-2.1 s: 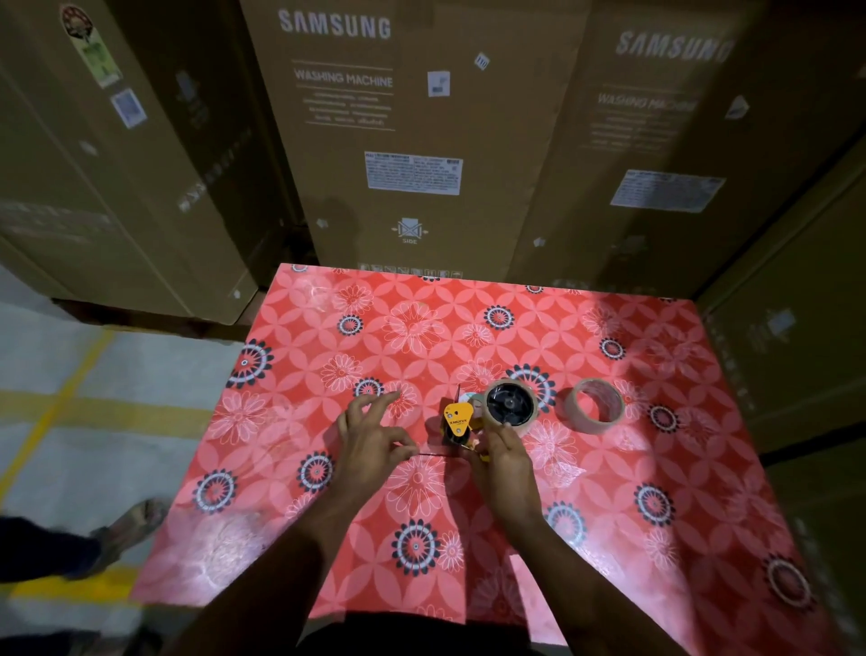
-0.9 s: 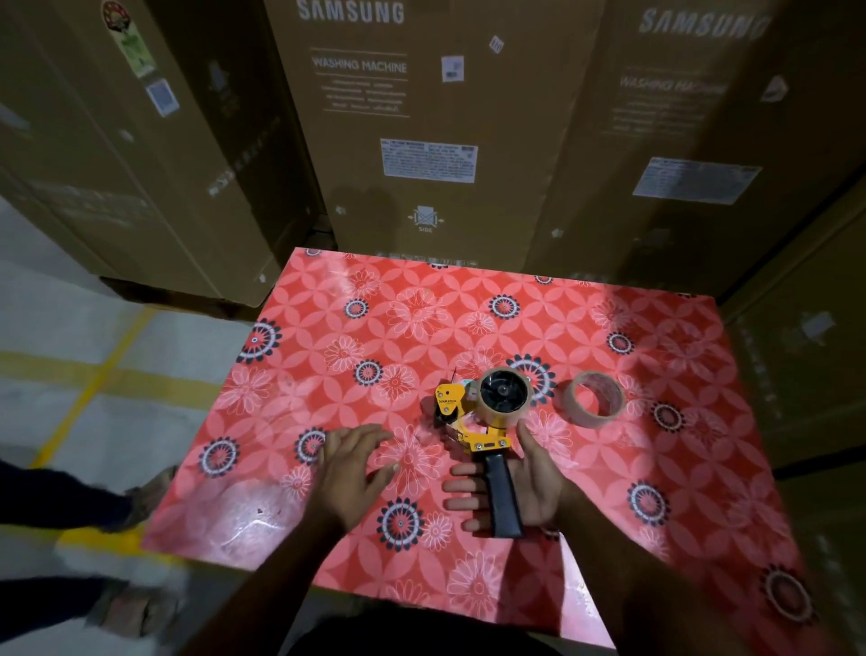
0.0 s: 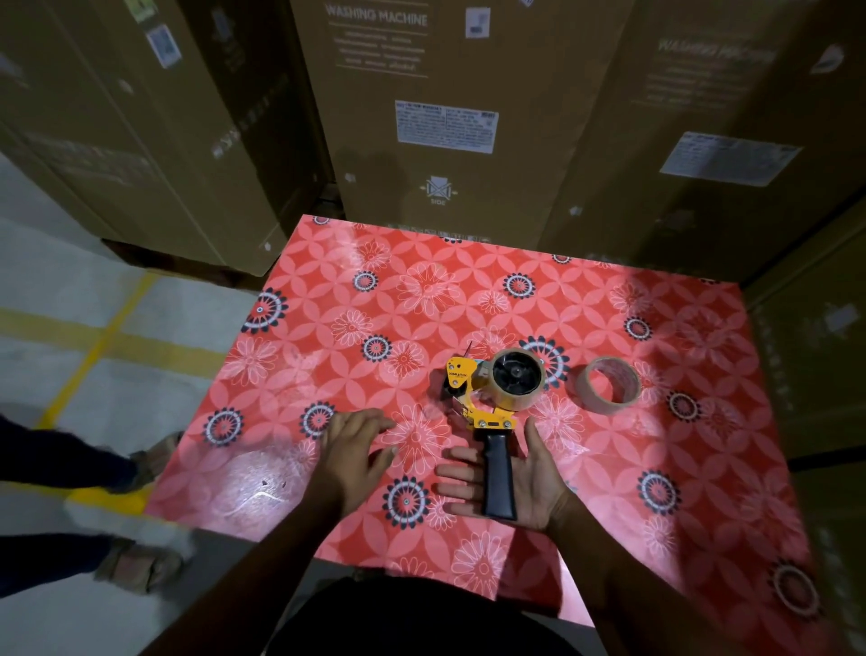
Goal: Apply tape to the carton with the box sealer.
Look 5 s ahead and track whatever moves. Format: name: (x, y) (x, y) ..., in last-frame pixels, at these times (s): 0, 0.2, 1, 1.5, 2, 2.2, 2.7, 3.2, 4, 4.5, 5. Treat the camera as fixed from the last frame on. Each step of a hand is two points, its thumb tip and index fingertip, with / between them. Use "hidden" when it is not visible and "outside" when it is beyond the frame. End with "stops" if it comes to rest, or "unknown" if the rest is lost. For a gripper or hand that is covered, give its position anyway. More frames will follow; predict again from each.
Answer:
yellow and black tape dispenser with tape roll: (492, 415) (491, 414) (492, 414) (495, 398) (494, 388) (500, 382) (500, 380) (498, 380) (504, 375) (482, 377) (400, 378)
left hand: (393, 444)/(393, 421) (390, 441)/(390, 420) (375, 452)/(365, 419) (392, 418)/(394, 413) (416, 404)/(427, 402) (406, 398)/(415, 398) (390, 355)/(432, 384) (419, 373)/(440, 412) (427, 384)/(446, 418) (392, 400)/(396, 389) (275, 384)/(267, 360)
right hand: (526, 414)/(445, 453) (527, 415)/(446, 452) (508, 405)/(486, 456) (504, 405)/(501, 459) (506, 384)/(505, 449) (509, 378)/(509, 441) (512, 376)/(512, 437) (510, 375)/(511, 438) (513, 372)/(516, 434) (494, 371)/(500, 431) (410, 370)/(433, 418)

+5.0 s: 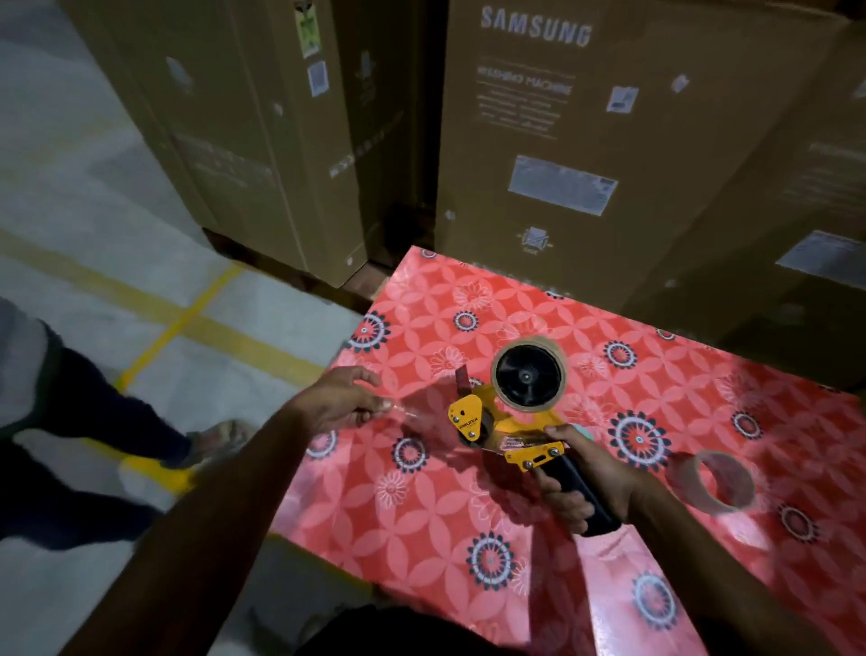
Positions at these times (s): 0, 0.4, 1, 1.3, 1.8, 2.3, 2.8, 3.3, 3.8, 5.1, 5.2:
yellow and black tape dispenser with tape roll: (524, 437) (504, 438) (495, 446) (510, 451) (548, 475) (613, 503) (602, 495) (566, 492) (564, 477) (583, 467) (592, 481)
left hand: (384, 411)/(380, 386) (362, 413)/(356, 389) (387, 443)/(383, 402) (390, 448)/(381, 404) (455, 482)/(438, 428) (489, 509)/(471, 448) (501, 521)/(480, 454) (504, 534)/(484, 454) stops
right hand: (539, 433)/(552, 486) (514, 436)/(536, 484) (507, 443)/(529, 491) (524, 446)/(545, 494) (564, 473)/(589, 526) (629, 502)/(654, 557) (629, 492)/(625, 497) (582, 524)/(605, 476) (581, 503)/(606, 459) (605, 488)/(624, 444) (608, 505)/(630, 458)

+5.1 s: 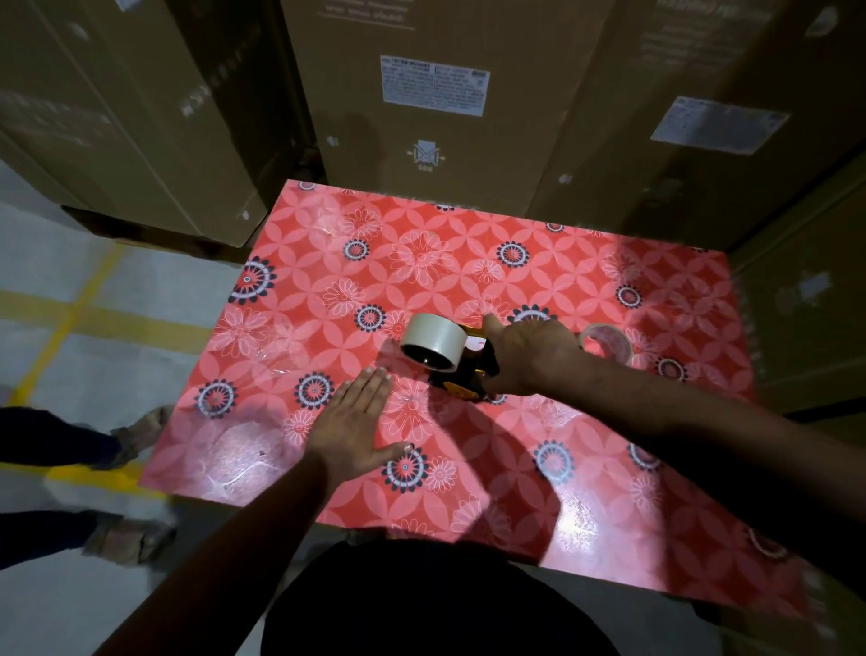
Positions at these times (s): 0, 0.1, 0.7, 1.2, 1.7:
yellow and black tape dispenser with tape roll: (465, 363) (475, 373) (564, 394) (496, 382) (485, 341)
right hand: (486, 376)/(500, 332) (488, 390)/(507, 344) (574, 415)/(580, 383) (495, 385)/(473, 421) (483, 342)/(465, 368)

